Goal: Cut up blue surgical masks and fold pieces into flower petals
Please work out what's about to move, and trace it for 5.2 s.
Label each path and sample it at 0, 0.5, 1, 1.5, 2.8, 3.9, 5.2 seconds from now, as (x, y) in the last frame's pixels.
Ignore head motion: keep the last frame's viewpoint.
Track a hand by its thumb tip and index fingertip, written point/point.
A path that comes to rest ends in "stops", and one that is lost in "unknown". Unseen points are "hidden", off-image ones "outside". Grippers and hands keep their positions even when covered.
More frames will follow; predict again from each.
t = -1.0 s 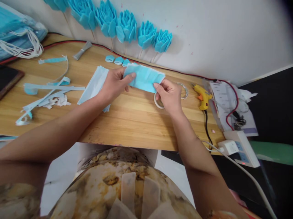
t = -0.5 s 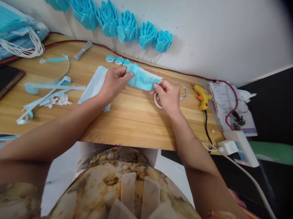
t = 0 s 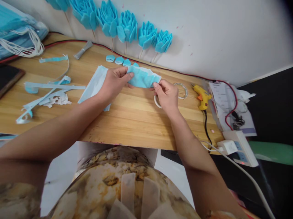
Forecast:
folded blue mask piece: (143, 77) (144, 75) (145, 78) (150, 78) (145, 84) (150, 77) (162, 67)
left hand: (136, 73)/(135, 77) (136, 68)/(133, 75) (138, 68)/(136, 72) (140, 68)/(137, 78) (139, 76)/(137, 81) (137, 67)/(133, 75) (130, 70)/(132, 73)
right hand: (152, 81)/(151, 88) (158, 78)/(154, 87) (155, 80)/(153, 88) (160, 78)/(156, 87) (155, 80)/(155, 91) (164, 77)/(159, 87) (171, 71)/(164, 86)

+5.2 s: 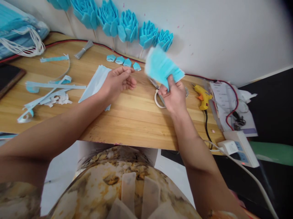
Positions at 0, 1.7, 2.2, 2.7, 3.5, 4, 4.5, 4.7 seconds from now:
folded blue mask piece: (163, 67) (149, 81) (146, 84) (146, 82) (147, 82) (149, 79) (147, 81) (147, 81)
left hand: (131, 69)/(133, 73) (140, 70)/(140, 74) (138, 75)/(136, 80) (138, 73)/(134, 78) (139, 75)/(134, 80) (137, 73)/(134, 79) stops
right hand: (172, 71)/(164, 85) (153, 78)/(154, 91) (150, 81)/(151, 91) (150, 82)/(151, 91) (150, 81)/(152, 90) (155, 77)/(156, 88) stops

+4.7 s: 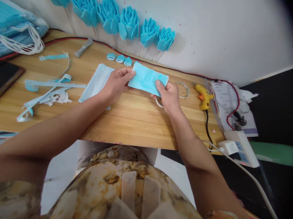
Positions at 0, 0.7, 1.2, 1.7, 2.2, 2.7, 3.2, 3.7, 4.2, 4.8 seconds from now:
folded blue mask piece: (148, 80) (154, 74) (152, 77) (150, 82) (150, 76) (151, 80) (153, 78) stops
left hand: (136, 70)/(134, 77) (135, 65)/(138, 76) (140, 70)/(140, 76) (141, 77)/(137, 80) (140, 73)/(135, 76) (140, 75)/(137, 78) (138, 67)/(135, 77) (139, 65)/(140, 82) (144, 79)/(138, 86) (136, 62)/(139, 84)
right hand: (154, 77)/(154, 89) (164, 70)/(161, 85) (160, 73)/(157, 85) (153, 78)/(155, 89) (157, 75)/(157, 87) (152, 78)/(155, 88) (155, 77)/(157, 85) (156, 76)/(157, 87) (157, 75)/(157, 86) (159, 76)/(157, 86)

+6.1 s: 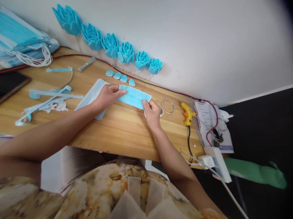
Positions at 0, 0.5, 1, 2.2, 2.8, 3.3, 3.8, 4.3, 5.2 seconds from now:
folded blue mask piece: (135, 97) (133, 97) (135, 97) (141, 97) (140, 97) (139, 100) stops
left hand: (132, 90)/(126, 94) (129, 90)/(127, 92) (129, 93)/(128, 94) (133, 96)/(131, 96) (132, 95)/(132, 95) (133, 97)/(131, 99) (133, 94)/(129, 96) (131, 91)/(126, 94) (133, 93)/(128, 96)
right hand: (142, 100)/(140, 103) (141, 99)/(141, 98) (146, 96)/(147, 103) (158, 96)/(156, 104) (156, 95)/(154, 103) (147, 97)/(146, 98) (148, 97)/(149, 100) stops

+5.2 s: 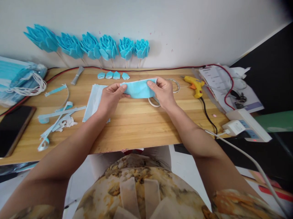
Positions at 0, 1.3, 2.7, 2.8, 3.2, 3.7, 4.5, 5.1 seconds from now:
right hand: (146, 80)/(148, 86) (150, 79)/(152, 87) (152, 76)/(157, 88) (152, 76)/(158, 89) (154, 76)/(159, 89) (154, 76)/(160, 89) (154, 76)/(159, 90) (153, 75)/(157, 89)

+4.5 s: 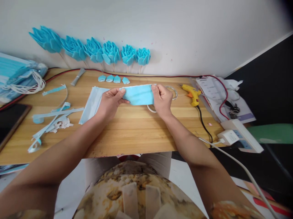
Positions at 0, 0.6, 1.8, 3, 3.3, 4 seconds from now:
folded blue mask piece: (139, 95) (139, 96) (138, 95) (127, 95) (132, 99) (129, 101)
white-handled scissors: (152, 103) (152, 103) (152, 103) (151, 98) (151, 99) (143, 95)
left hand: (128, 88)/(126, 95) (128, 88)/(126, 95) (131, 90)/(125, 95) (123, 85)/(119, 90) (126, 88)/(123, 93) (129, 89)/(127, 93)
right hand: (153, 83)/(158, 96) (153, 82)/(156, 95) (153, 82)/(156, 95) (152, 95)/(153, 93) (151, 99)/(151, 94) (139, 105)/(139, 91)

